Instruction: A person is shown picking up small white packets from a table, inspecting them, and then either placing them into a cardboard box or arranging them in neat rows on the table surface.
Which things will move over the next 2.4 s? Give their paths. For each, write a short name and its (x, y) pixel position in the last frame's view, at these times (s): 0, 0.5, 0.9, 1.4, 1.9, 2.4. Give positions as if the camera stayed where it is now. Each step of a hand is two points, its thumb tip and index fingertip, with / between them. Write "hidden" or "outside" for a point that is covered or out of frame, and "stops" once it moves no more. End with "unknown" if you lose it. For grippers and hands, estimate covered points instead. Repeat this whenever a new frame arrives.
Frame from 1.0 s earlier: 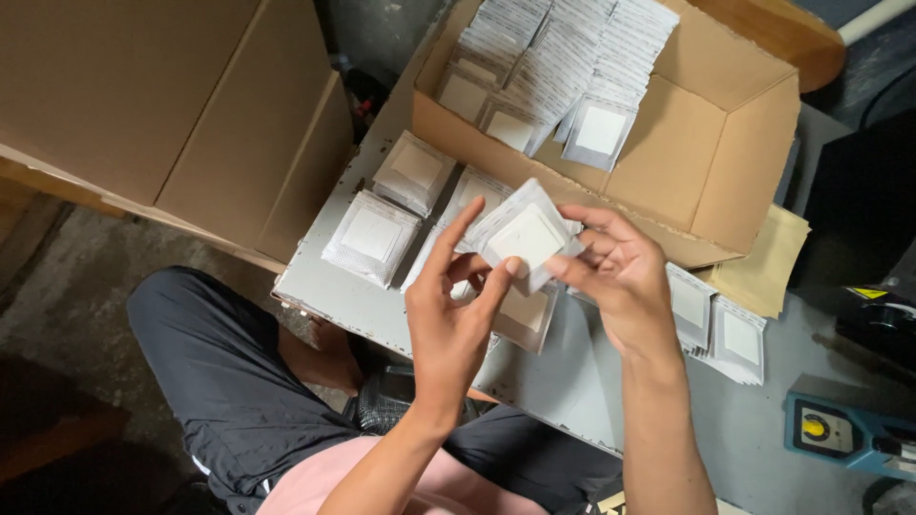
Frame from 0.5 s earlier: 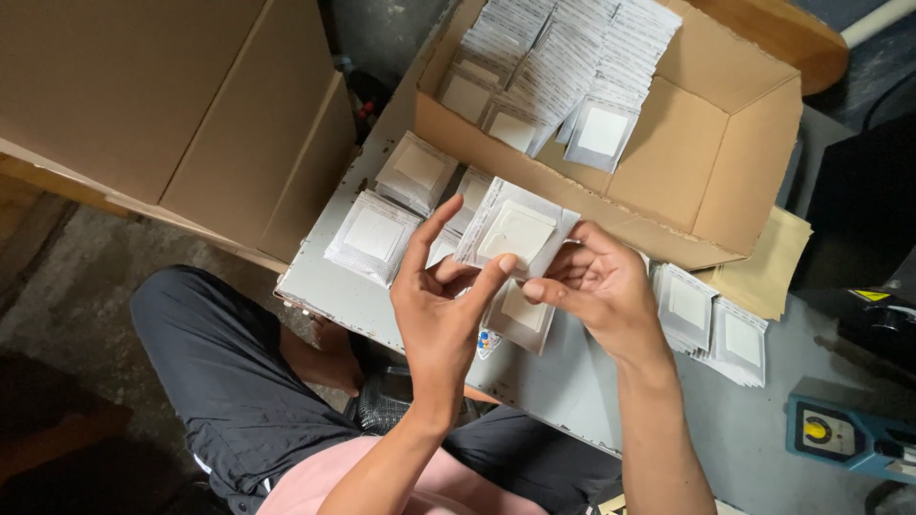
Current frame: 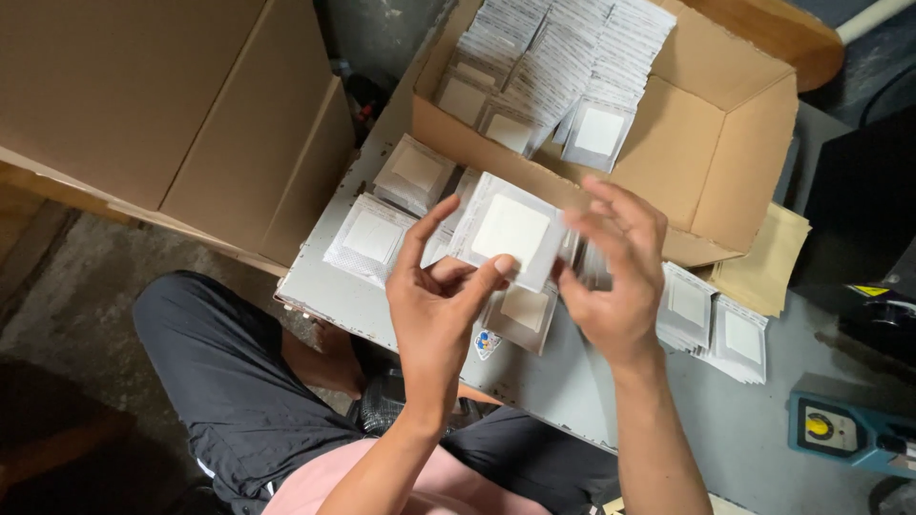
small white packets in clear sleeves: (510, 232) (546, 244) (537, 249) (533, 243) (546, 244) (553, 231)
left hand: (516, 257)/(458, 199) (540, 271)/(523, 271) (515, 258)/(514, 265) (507, 262)/(501, 258) (518, 268)/(487, 226) (475, 277)/(458, 252)
right hand: (553, 245)/(566, 212) (557, 257)/(584, 217) (537, 280)/(546, 249) (524, 271)/(527, 255) (537, 256)/(529, 246) (552, 251)/(562, 232)

